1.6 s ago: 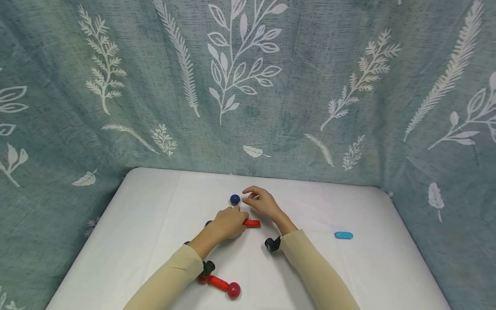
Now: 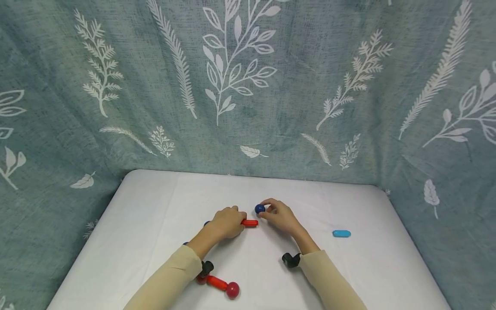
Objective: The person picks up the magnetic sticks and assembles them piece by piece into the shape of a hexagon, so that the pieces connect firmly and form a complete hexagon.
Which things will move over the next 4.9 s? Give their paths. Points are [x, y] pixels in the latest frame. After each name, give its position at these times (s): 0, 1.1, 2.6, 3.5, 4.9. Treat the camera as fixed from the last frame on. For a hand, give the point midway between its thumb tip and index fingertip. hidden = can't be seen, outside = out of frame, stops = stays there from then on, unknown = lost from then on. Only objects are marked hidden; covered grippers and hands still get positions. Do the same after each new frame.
dark blue magnetic ball: [260, 209] [263, 223] stops
light blue magnetic stick: [342, 233] [342, 233] [342, 233] [342, 233] [309, 234]
right hand: [264, 206] [269, 220] [309, 226] [347, 226] [313, 232]

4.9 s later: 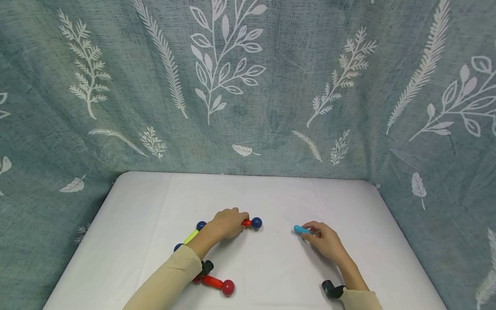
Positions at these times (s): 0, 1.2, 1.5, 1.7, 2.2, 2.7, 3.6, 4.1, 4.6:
dark blue magnetic ball: [257, 223] [257, 223] [257, 223] [257, 223] [257, 223] [257, 223] [257, 223] [253, 230] [252, 235]
light blue magnetic stick: [302, 230] [269, 233] [266, 231] [265, 231] [264, 230] [262, 232] [257, 239] [251, 245] [247, 249]
left hand: [251, 223] [252, 222] [251, 222] [250, 221] [238, 253] [232, 281] [237, 274] [242, 268] [246, 262]
right hand: [306, 228] [274, 231] [271, 230] [271, 230] [271, 229] [268, 230] [262, 236] [257, 242] [253, 247]

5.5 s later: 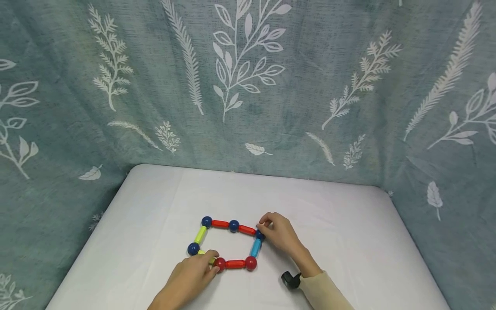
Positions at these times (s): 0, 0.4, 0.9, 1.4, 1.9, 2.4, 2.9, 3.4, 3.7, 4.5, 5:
dark blue magnetic ball: [260, 234] [263, 237] [267, 241] [271, 245] [275, 259] [271, 262] [269, 256] [268, 251] stops
light blue magnetic stick: [256, 248] [256, 248] [255, 249] [260, 254] [261, 260] [256, 260] [254, 254] [254, 251] stops
multicolored magnetic stick and ball assembly: [226, 245] [227, 244] [227, 244] [239, 238] [250, 234] [253, 232] [254, 229] stops
left hand: [227, 260] [229, 261] [230, 259] [232, 246] [243, 232] [244, 218] [241, 218] [239, 217] [239, 215] stops
right hand: [264, 223] [247, 222] [236, 224] [253, 222] [267, 226] [275, 228] [280, 226] [283, 223] [283, 223] [275, 205] [274, 205]

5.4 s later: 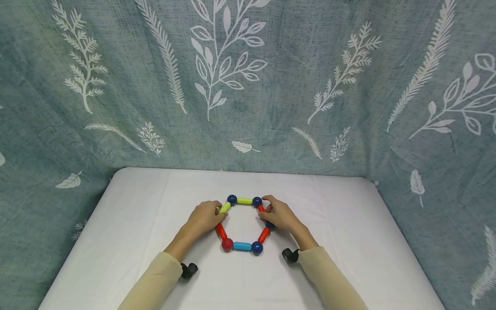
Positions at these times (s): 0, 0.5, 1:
left hand: [231, 209] [224, 218] [226, 215]
right hand: [266, 204] [274, 218] [275, 215]

